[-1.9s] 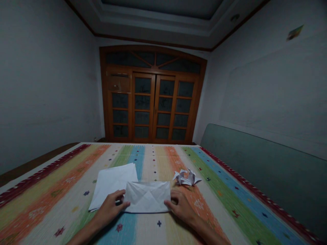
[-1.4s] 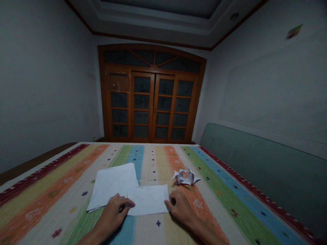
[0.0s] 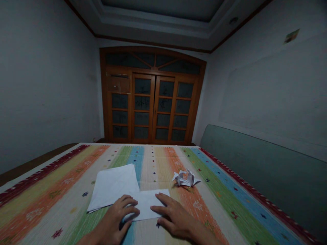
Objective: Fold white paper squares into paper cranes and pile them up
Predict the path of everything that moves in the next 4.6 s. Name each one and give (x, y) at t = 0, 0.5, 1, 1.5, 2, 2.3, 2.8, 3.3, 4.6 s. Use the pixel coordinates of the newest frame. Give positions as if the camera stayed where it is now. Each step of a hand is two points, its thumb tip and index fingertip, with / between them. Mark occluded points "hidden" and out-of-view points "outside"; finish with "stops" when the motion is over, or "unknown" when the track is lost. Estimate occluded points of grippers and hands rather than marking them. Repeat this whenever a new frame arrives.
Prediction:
white origami paper sheet: (148, 204) (147, 205) (146, 212) (146, 213) (145, 215) (145, 215) (145, 215) (148, 216) (150, 214)
left hand: (130, 220)/(139, 215) (123, 222)/(140, 216) (133, 212)/(138, 212) (136, 216)/(143, 214) (136, 228)/(147, 208) (138, 227)/(147, 206) (139, 229)/(146, 206) (138, 228)/(146, 205) (135, 217)/(143, 214)
right hand: (159, 225)/(152, 208) (160, 227)/(153, 214) (156, 239)/(151, 229) outside/(146, 225) outside/(145, 233) (153, 244)/(142, 234) (153, 238)/(145, 230) (158, 242)/(151, 210) (162, 214)/(159, 202)

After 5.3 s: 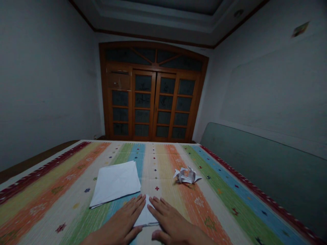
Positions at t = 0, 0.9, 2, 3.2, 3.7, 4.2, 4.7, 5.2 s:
white origami paper sheet: (146, 214) (146, 212) (150, 215) (153, 217) (149, 219) stops
left hand: (139, 228)/(147, 203) (140, 221)/(152, 208) (139, 215)/(145, 195) (132, 220)/(151, 205) (137, 231)/(148, 205) (137, 212)/(145, 206) (137, 211)/(143, 203) (140, 211)/(147, 200)
right hand: (153, 243)/(147, 207) (152, 227)/(146, 216) (163, 209)/(156, 205) (166, 213)/(155, 210) (161, 221)/(154, 218) (161, 213)/(153, 207) (161, 216)/(153, 201) (159, 213)/(153, 196)

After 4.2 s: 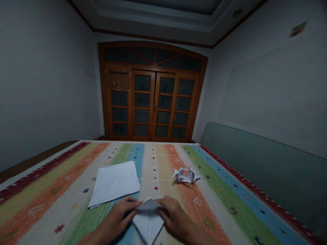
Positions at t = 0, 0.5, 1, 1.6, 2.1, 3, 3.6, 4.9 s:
white origami paper sheet: (149, 220) (147, 221) (148, 219) (149, 218) (148, 221) (144, 221) (145, 223) (146, 226)
left hand: (136, 212)/(144, 206) (136, 211)/(143, 203) (139, 211)/(146, 200) (141, 211)/(145, 196) (142, 217)/(146, 198) (138, 214)/(142, 204) (139, 218)/(144, 204) (141, 221)/(147, 208)
right hand: (160, 212)/(152, 207) (160, 216)/(152, 201) (158, 213)/(152, 196) (158, 212)/(152, 196) (156, 215)/(150, 198) (153, 226)/(148, 201) (148, 227)/(146, 201) (153, 231)/(145, 204)

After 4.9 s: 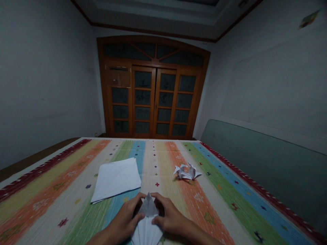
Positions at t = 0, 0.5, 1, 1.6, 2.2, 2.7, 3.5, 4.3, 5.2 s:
white origami paper sheet: (148, 220) (148, 220) (147, 224) (147, 223) (147, 223) (146, 222) (146, 220) (148, 217) (145, 209)
left hand: (142, 215)/(149, 204) (141, 217)/(148, 200) (139, 214)/(143, 216) (137, 222)/(144, 223) (131, 228)/(141, 228) (130, 232)/(142, 229) (137, 236)/(148, 215) (140, 235)/(149, 212) (139, 206)/(142, 208)
right hand: (154, 225)/(147, 199) (157, 218)/(151, 202) (155, 216)/(152, 217) (157, 227)/(151, 229) (160, 230)/(151, 231) (155, 244)/(147, 228) (154, 244)/(148, 219) (159, 222)/(154, 221) (156, 210)/(154, 212)

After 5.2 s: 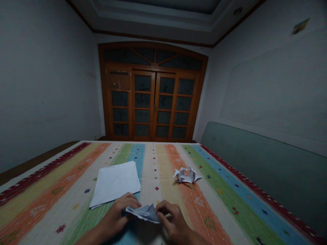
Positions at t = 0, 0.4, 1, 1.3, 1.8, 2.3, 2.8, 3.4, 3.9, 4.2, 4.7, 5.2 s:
white origami paper sheet: (144, 214) (147, 216) (148, 212) (151, 207) (152, 214) (151, 218) (150, 221) (148, 221) (148, 219) (148, 219) (150, 216) (151, 215)
left hand: (138, 211)/(142, 214) (140, 207)/(143, 206) (138, 210)/(142, 196) (142, 229)/(148, 215) (141, 228)/(149, 221) (141, 225)/(149, 222) (138, 223)/(150, 220) (138, 213)/(145, 204) (138, 211)/(147, 204) (138, 211)/(146, 204) (142, 207)/(146, 191) (142, 212)/(147, 194)
right hand: (156, 215)/(154, 217) (163, 208)/(152, 206) (156, 206)/(155, 196) (160, 207)/(156, 197) (159, 220)/(154, 210) (160, 216)/(154, 210) (157, 219)/(151, 215) (161, 215)/(155, 213) (158, 212)/(150, 207) (157, 212)/(149, 201) (157, 210)/(153, 190) (155, 203)/(156, 188)

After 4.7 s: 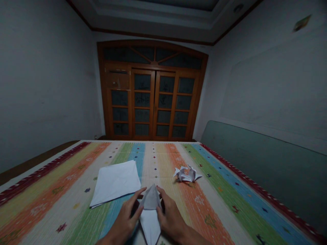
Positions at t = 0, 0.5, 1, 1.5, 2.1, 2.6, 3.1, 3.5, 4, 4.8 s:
white origami paper sheet: (151, 214) (151, 214) (148, 217) (149, 221) (148, 224) (149, 224) (147, 225) (146, 226) (146, 223) (145, 210)
left hand: (142, 206)/(146, 190) (143, 211)/(147, 193) (140, 218)/(145, 194) (143, 214)/(144, 215) (142, 216)/(146, 219) (138, 225)/(151, 223) (137, 228)/(147, 228) (132, 233)/(142, 233) (136, 225)/(145, 226) (139, 219)/(143, 217)
right hand: (157, 209)/(153, 189) (156, 202)/(157, 187) (158, 212)/(153, 193) (158, 218)/(150, 200) (157, 218)/(150, 214) (158, 223)/(151, 222) (152, 237)/(149, 232) outside/(148, 243) (153, 236)/(149, 237) (155, 221)/(153, 224)

